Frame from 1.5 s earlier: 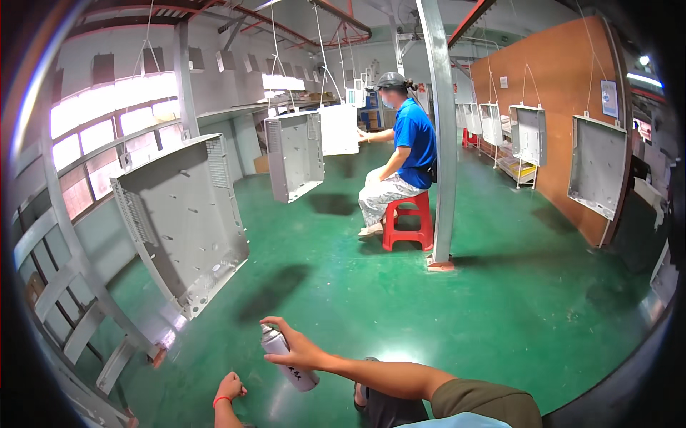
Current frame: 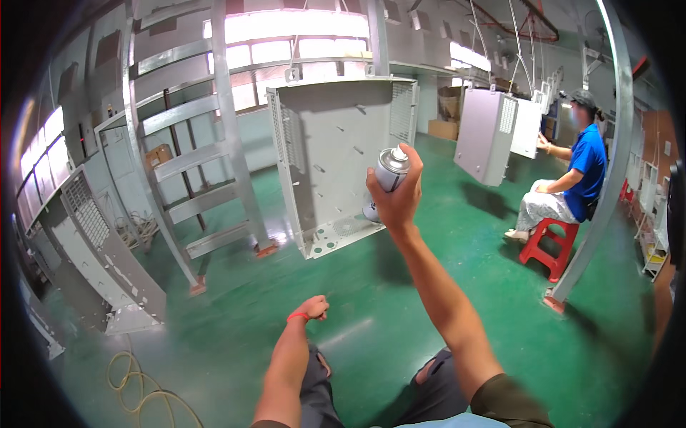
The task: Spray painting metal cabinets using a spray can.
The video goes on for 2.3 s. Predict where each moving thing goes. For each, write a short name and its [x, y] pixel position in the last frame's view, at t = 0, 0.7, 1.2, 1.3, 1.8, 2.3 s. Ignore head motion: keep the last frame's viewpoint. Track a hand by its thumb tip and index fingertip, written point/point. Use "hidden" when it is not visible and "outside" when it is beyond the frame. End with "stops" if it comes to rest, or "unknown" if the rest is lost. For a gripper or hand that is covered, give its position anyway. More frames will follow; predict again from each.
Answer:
white spray paint can: [385, 184] [336, 182] [424, 262] [434, 274] [450, 267] [457, 265]
left hand: [326, 305]/[326, 308] [345, 301]/[345, 303] [351, 297]/[350, 299] [350, 294]/[350, 296] [362, 287]/[363, 287] [367, 284]/[367, 284]
right hand: [372, 170]/[404, 145] [319, 174]/[345, 132] [411, 256]/[419, 221] [421, 265]/[427, 233] [439, 260]/[447, 230] [445, 259]/[451, 228]

